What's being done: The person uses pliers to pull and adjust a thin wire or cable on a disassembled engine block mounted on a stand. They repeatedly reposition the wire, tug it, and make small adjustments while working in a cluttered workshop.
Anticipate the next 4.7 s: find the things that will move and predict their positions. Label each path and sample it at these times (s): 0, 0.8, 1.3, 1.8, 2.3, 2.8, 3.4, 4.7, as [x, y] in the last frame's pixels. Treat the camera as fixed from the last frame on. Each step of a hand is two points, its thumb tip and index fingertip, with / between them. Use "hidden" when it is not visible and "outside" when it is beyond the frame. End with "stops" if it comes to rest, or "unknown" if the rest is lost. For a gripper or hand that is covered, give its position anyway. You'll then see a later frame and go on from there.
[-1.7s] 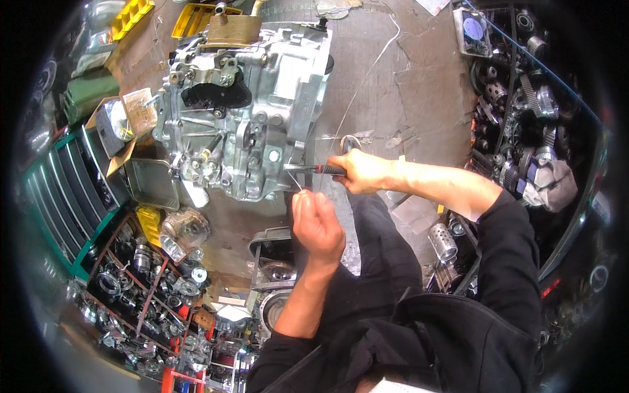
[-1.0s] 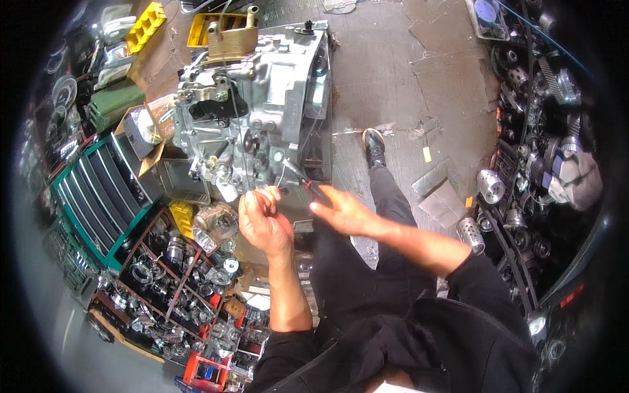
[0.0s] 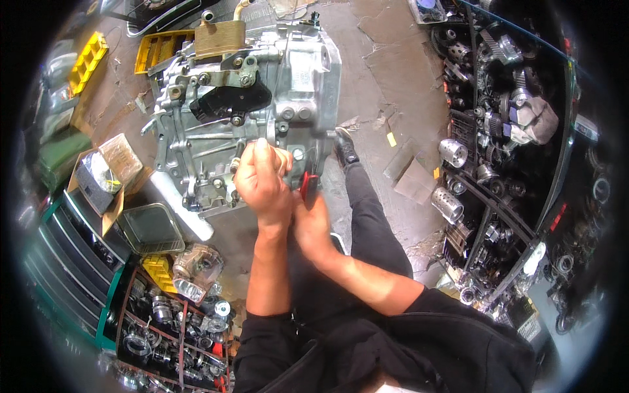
red and black pliers: [310, 180] [319, 180] [318, 185] [328, 184] [333, 175] [336, 177] [339, 172] [334, 156]
thin metal wire: [274, 103] [273, 112] [273, 115] [310, 162] [358, 143] [365, 148] [366, 133] [351, 145]
left hand: [259, 139]/[269, 167] [259, 147]/[274, 169] [261, 144]/[274, 172] [288, 174]/[299, 192] [310, 187]/[316, 197] [329, 191]/[330, 200] [352, 187]/[355, 195] [372, 156]/[376, 159]
right hand: [294, 193]/[295, 193] [304, 198]/[308, 197] [302, 200]/[304, 202] [310, 207]/[316, 205] [313, 215]/[315, 203] [324, 218]/[327, 206] [345, 214]/[341, 198] [371, 176]/[359, 165]

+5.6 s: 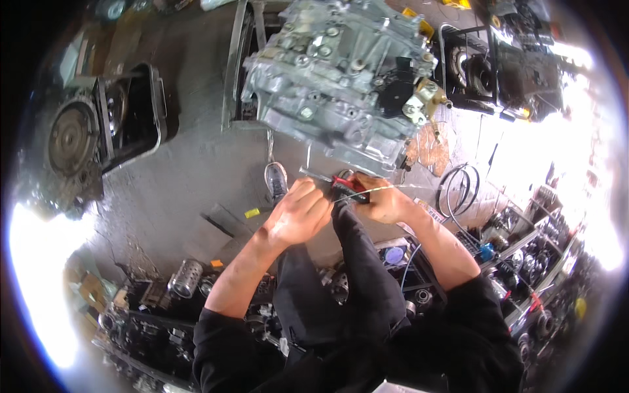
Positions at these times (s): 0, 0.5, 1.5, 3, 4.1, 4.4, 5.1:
red and black pliers: [339, 183] [358, 181] [327, 180] [358, 164] [367, 177] stops
thin metal wire: [359, 194] [376, 203] [342, 178] [346, 160] [355, 148] [349, 151] [344, 157]
left hand: [331, 207]/[322, 213] [330, 211]/[327, 208] [319, 177]/[308, 183] [321, 162]/[316, 169] [304, 159]/[292, 159] [299, 163]/[285, 167] [298, 164]/[284, 169]
right hand: [356, 207]/[349, 185] [372, 199]/[362, 178] [330, 198]/[330, 170] [357, 175]/[358, 173] [387, 145]/[382, 147] [376, 148]/[371, 157] [378, 158]/[367, 162]

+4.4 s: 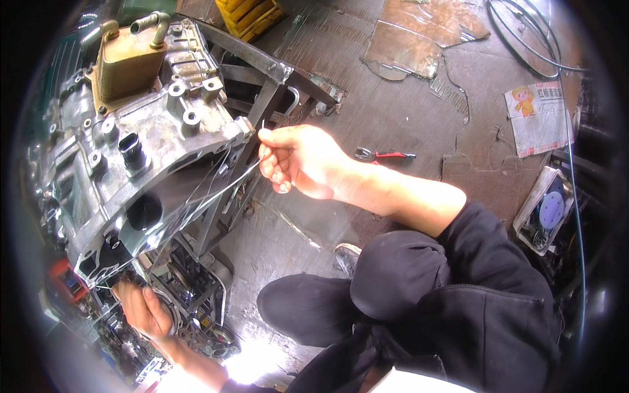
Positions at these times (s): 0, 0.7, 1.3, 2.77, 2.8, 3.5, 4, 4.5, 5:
red and black pliers: [381, 155] [381, 155] [381, 155] [381, 155] [381, 155] [380, 162] [326, 128] [303, 109] [293, 113]
thin metal wire: [201, 204] [188, 225] [182, 219] [193, 211] [201, 209] [205, 209] [207, 207] [208, 205] [195, 202]
left hand: [144, 287]/[146, 297] [152, 286]/[153, 298] [154, 275]/[155, 290] [142, 259]/[147, 274] [142, 258]/[147, 274] [143, 256]/[150, 273] [144, 256]/[151, 274] [146, 256]/[150, 267] [145, 255]/[150, 267]
right hand: [263, 132]/[267, 154] [239, 156]/[241, 180] [227, 96]/[224, 105] [261, 108]/[258, 106] [284, 109]/[280, 106] [390, 176]/[394, 168] [382, 157]/[331, 139] [356, 126]/[326, 118] [343, 132]/[328, 116]

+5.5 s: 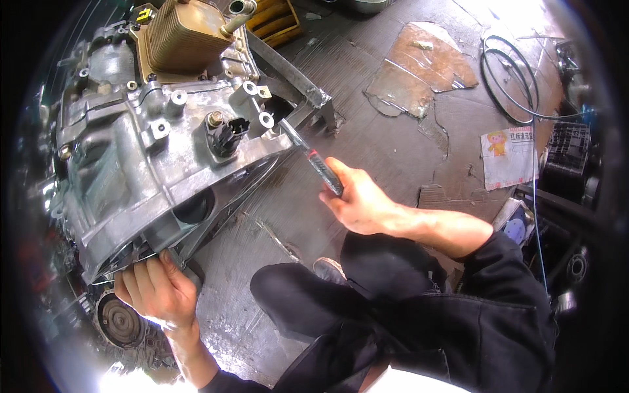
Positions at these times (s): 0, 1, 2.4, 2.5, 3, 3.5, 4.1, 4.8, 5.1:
red and black pliers: [313, 158] [294, 170] [326, 189] [336, 178] hidden hidden hidden [314, 151] [316, 150]
thin metal wire: [228, 204] [210, 217] [210, 218] [211, 213] [205, 217] [222, 220] [221, 216] stops
left hand: [162, 248]/[160, 269] [161, 247]/[144, 253] [333, 125]/[326, 117] [334, 119]/[325, 111] [338, 111]/[329, 107] [347, 122]/[335, 115] [348, 120]/[339, 113] stops
right hand: [321, 195]/[328, 183] [274, 209]/[284, 200] [312, 200]/[302, 168] [329, 186]/[308, 157] [333, 157]/[316, 139] [323, 177]/[315, 148] [317, 185]/[305, 154] [321, 192]/[316, 159] [316, 177]/[318, 153]

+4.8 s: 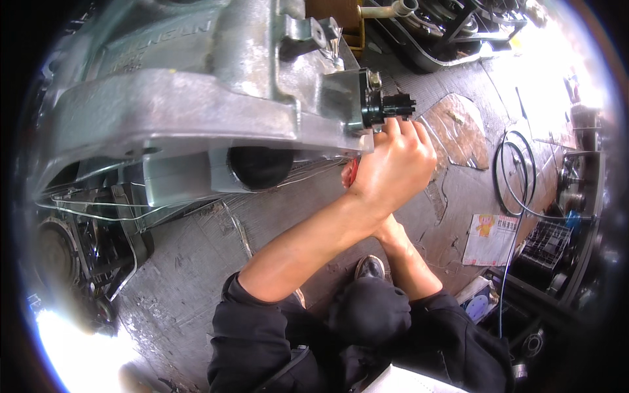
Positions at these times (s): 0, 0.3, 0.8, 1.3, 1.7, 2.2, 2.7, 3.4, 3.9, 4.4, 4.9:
red and black pliers: [352, 171] [353, 170] [351, 168] [360, 170] [363, 169] [355, 165] [342, 162] hidden hidden [410, 159] [384, 108]
thin metal wire: [221, 196] [225, 194] [214, 187] [212, 154] [226, 136] [218, 146] [203, 154] [194, 187] [202, 188] [196, 193] [210, 183]
left hand: [406, 150]/[402, 142] [405, 153]/[403, 144] [373, 227]/[407, 208] [37, 190]/[51, 118] [46, 187]/[69, 126] [43, 188]/[73, 130] [280, 244]/[290, 221] [388, 181]/[388, 172] [400, 174]/[384, 177] [385, 182]/[375, 184] [362, 192]/[357, 190]
right hand: [340, 213]/[346, 180] [338, 197]/[347, 175] [332, 202]/[342, 194] [338, 190]/[344, 180] [338, 183]/[344, 177] [323, 179]/[333, 174] [309, 178]/[320, 167] [289, 197]/[294, 181] [314, 196]/[317, 180] [379, 175]/[387, 168] [356, 163]/[361, 134]

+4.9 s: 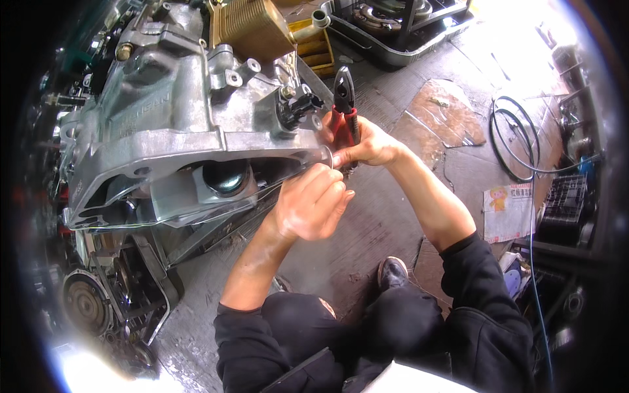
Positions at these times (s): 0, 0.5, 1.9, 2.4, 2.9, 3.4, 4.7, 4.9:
red and black pliers: [344, 111] [351, 122] [323, 157] [309, 164] [302, 171] [305, 174] [332, 127] [323, 141]
thin metal wire: [211, 209] [207, 216] [197, 223] [182, 221] [183, 223] [185, 223] [201, 222] [200, 221]
left hand: [345, 191]/[338, 189] [333, 193]/[327, 189] [276, 193]/[274, 186] [285, 193]/[283, 192] [293, 186]/[292, 186] [282, 193]/[294, 199] [296, 178]/[294, 169] [297, 174]/[296, 165]
right hand: [333, 167]/[332, 140] [326, 172]/[323, 131] [301, 174]/[321, 140] [296, 175]/[315, 149] [291, 187]/[311, 150] [295, 186]/[314, 153] [322, 166]/[320, 142] [316, 175]/[320, 145]

